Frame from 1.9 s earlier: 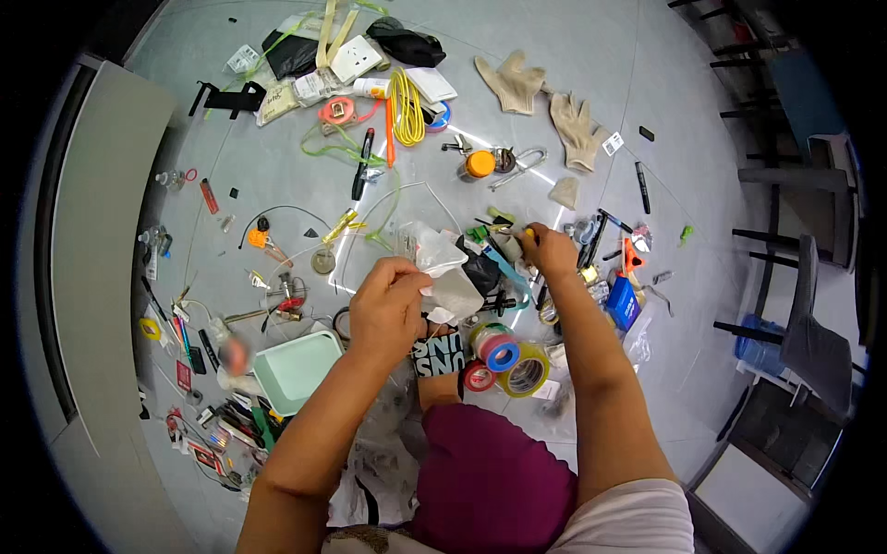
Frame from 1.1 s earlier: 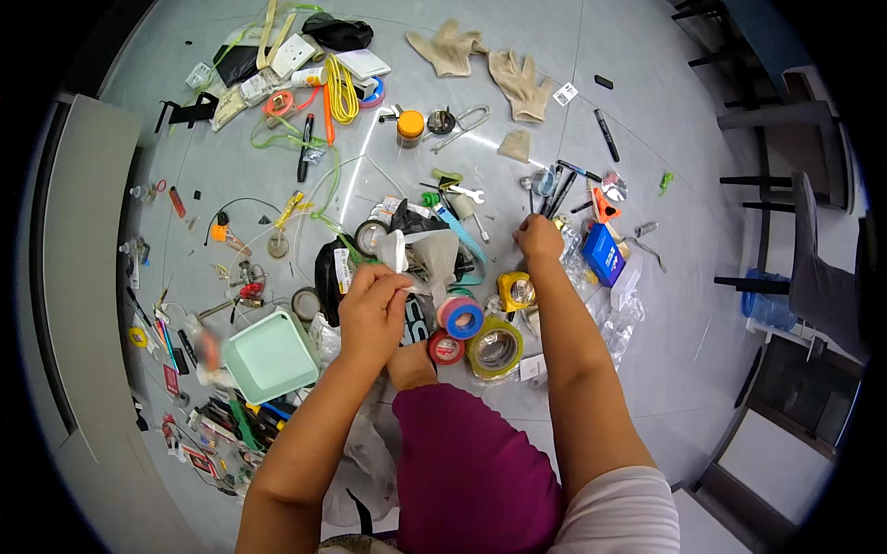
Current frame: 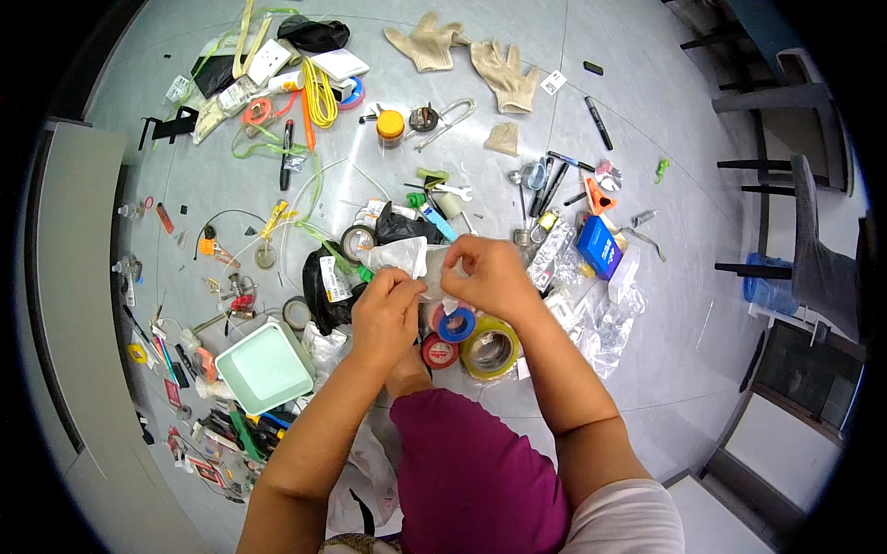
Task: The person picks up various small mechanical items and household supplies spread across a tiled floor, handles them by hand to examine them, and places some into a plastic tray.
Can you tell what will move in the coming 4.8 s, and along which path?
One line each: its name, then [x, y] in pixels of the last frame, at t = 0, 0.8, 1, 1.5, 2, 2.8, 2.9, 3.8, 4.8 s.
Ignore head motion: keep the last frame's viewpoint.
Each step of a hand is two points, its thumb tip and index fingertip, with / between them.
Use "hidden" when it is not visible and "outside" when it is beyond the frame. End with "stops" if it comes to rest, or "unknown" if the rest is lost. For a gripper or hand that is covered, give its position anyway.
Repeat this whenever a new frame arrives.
short white adapter cable: [468, 224] [468, 224] [468, 224] [468, 224] [474, 224] [502, 211] stops
green plastic fitting: [416, 199] [416, 199] [416, 199] [416, 199] [416, 199] [416, 199] [416, 199] [408, 189] [388, 162]
light blue strap: [438, 222] [438, 222] [438, 222] [438, 222] [438, 222] [438, 222] [438, 222] [438, 222] [463, 276]
right hand: [453, 269]/[456, 261] [509, 211]/[515, 211] [504, 210]/[506, 206] [481, 211]/[483, 209] [481, 228]/[484, 232] [483, 219]/[501, 216] [463, 209]/[482, 203] [455, 234]/[459, 224] [456, 240]/[459, 241]

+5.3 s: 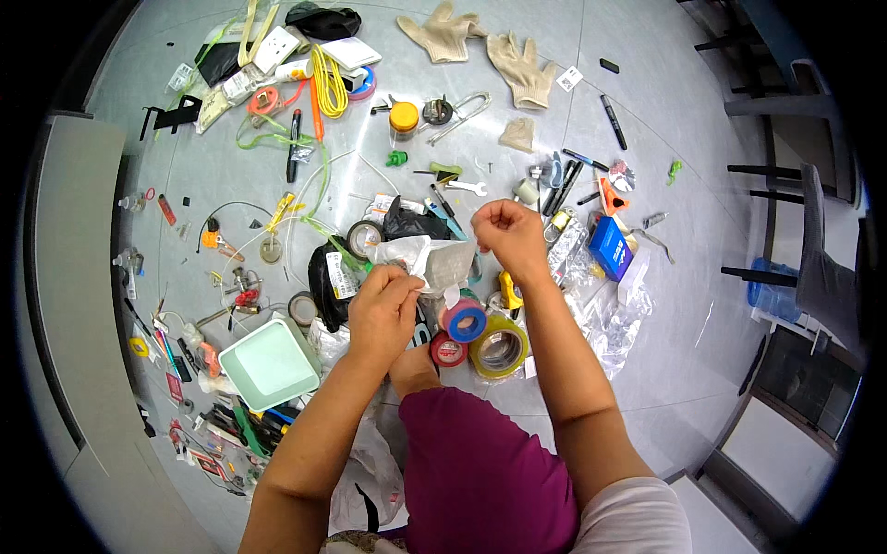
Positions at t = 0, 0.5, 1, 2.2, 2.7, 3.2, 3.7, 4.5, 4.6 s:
short white adapter cable: [512, 204] [511, 201] [483, 222] [492, 204] [490, 204] [502, 194] [493, 208] [482, 236] [482, 236]
right hand: [474, 227]/[473, 225] [508, 210]/[519, 212] [476, 226]/[482, 219] [514, 201]/[506, 202] [512, 198]/[507, 202] [489, 200]/[496, 194] [480, 205]/[487, 196] [506, 190]/[510, 186] [503, 183]/[507, 180]

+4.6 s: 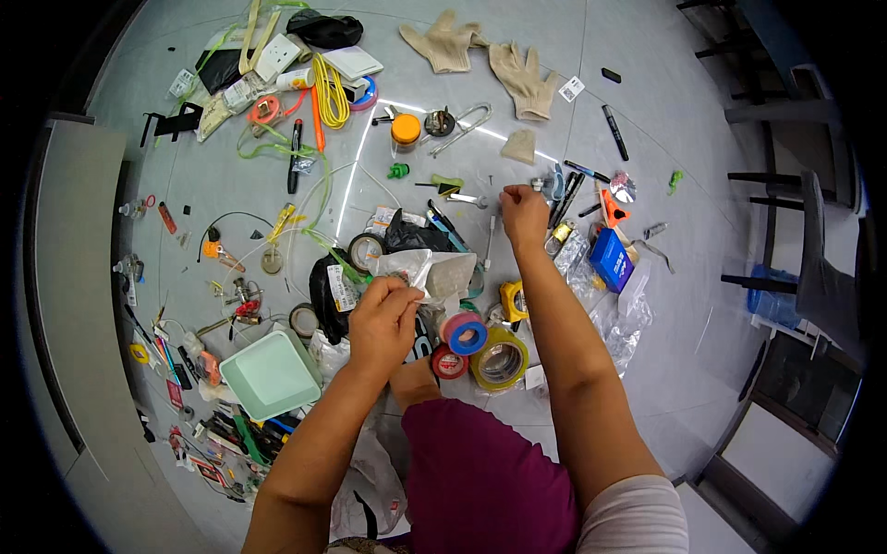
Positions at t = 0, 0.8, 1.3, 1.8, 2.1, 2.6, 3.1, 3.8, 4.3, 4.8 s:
white plastic mailer bag with label: [430, 273] [421, 269] [417, 276] [416, 272] [418, 271] [399, 271] [385, 303] [365, 315] stops
crumpled black plastic bag: [412, 235] [412, 235] [412, 235] [412, 235] [412, 235] [412, 235] [412, 235] [445, 244] [479, 235] [494, 243]
thin dark metal pin: [425, 184] [425, 184] [425, 184] [425, 184] [428, 184] [411, 261] hidden hidden hidden hidden
left hand: [413, 302]/[418, 294] [399, 303]/[406, 294] [396, 311]/[402, 300] [395, 306]/[402, 298] [397, 304]/[404, 295] [397, 308]/[402, 298] [358, 344]/[363, 333] [338, 357]/[338, 345] stops
right hand: [505, 195]/[509, 192] [466, 210]/[468, 209] [459, 202]/[464, 199] [475, 206]/[479, 203] [434, 193]/[441, 183] [435, 254]/[443, 250] [457, 234]/[469, 229] [485, 254]/[495, 246] [431, 274]/[431, 246] [430, 241]/[443, 225]

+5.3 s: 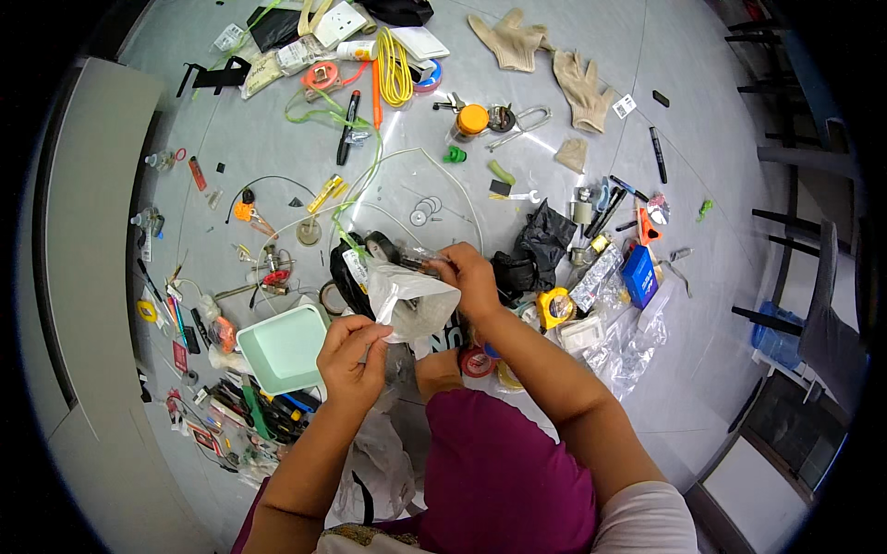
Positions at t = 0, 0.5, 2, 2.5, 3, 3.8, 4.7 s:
white plastic mailer bag with label: [412, 301] [408, 303] [425, 308] [424, 308] [426, 306] [452, 232] [452, 232]
white and orange packet: [420, 258] [412, 232] [386, 222] stops
small round metal discs: [425, 211] [425, 211] [431, 208] [427, 226] [444, 224] [390, 342] [295, 534]
left hand: [382, 339]/[384, 329] [379, 342]/[382, 332] [403, 353]/[406, 344] [399, 353]/[403, 343] [403, 350]/[406, 340] [382, 355]/[378, 337] [294, 543]/[287, 530]
right hand: [434, 266]/[437, 261] [439, 223]/[443, 218] [419, 224]/[445, 193] [423, 230]/[431, 220] [453, 223]/[453, 217] [399, 336]/[390, 320] [285, 526]/[283, 520]

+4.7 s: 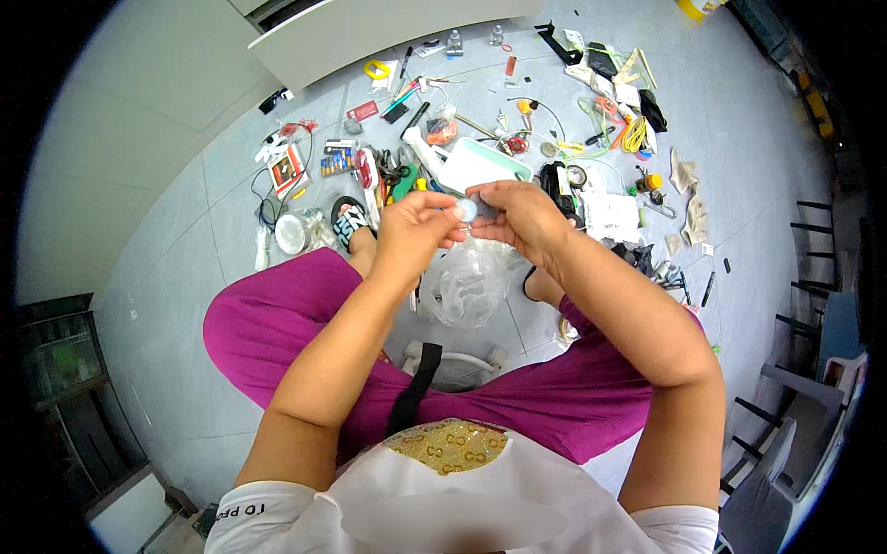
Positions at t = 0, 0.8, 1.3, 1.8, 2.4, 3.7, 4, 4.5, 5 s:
small round metal discs: [467, 211] hidden hidden hidden hidden hidden [506, 304] hidden hidden
small white plastic pouch: [525, 209] [525, 209] [527, 227] [494, 228] [490, 276] [487, 259] [457, 272] [469, 260] [520, 185]
left hand: [459, 212]/[456, 205] [465, 276]/[463, 254] [457, 314]/[458, 314] [482, 229]/[488, 237] [470, 261]/[472, 262] [452, 264]/[442, 252] [446, 266]/[437, 255] [462, 270]/[451, 262] [524, 191]/[504, 184]
right hand: [482, 194]/[467, 197] [517, 234]/[508, 250] [520, 229]/[534, 230] [494, 261]/[506, 252] [525, 317]/[541, 295] [520, 262]/[523, 279] [520, 240]/[484, 264] [489, 250]/[472, 245] [545, 211]/[541, 191]

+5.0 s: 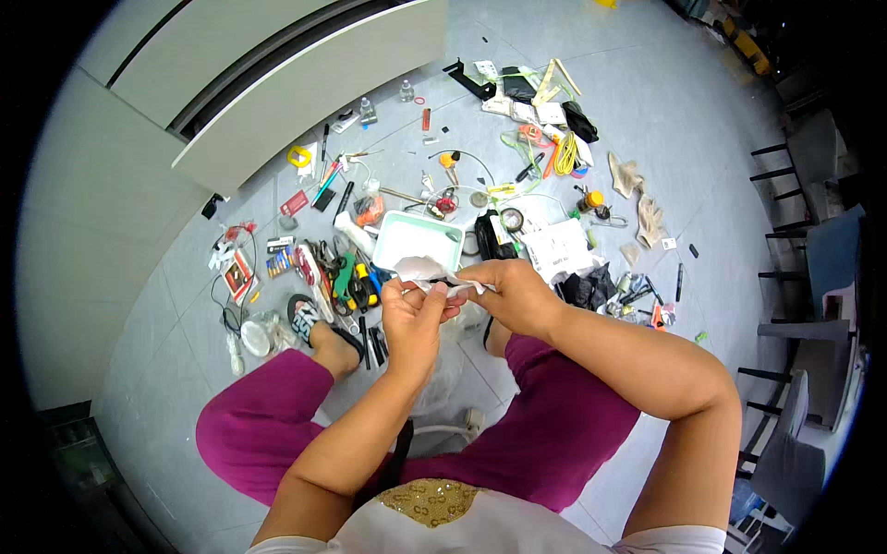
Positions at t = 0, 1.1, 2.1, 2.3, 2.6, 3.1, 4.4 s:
white plastic mailer bag with label: [559, 249] [559, 249] [559, 249] [559, 249] [551, 253] [537, 239] [555, 250]
small white plastic pouch: [434, 276] [491, 247] [489, 277] [492, 278] [509, 261] hidden [493, 245]
left hand: [437, 283]/[418, 278] [470, 256]/[485, 221] [473, 276]/[478, 273] [473, 272]/[478, 264] [514, 253]/[512, 244] [527, 243]/[518, 247] [546, 247]/[542, 252]
right hand: [463, 298]/[456, 275] [510, 261]/[497, 252] [492, 280]/[489, 267] [530, 253]/[530, 251] [573, 252]/[581, 247] [531, 261]/[531, 254] [607, 227]/[608, 230]

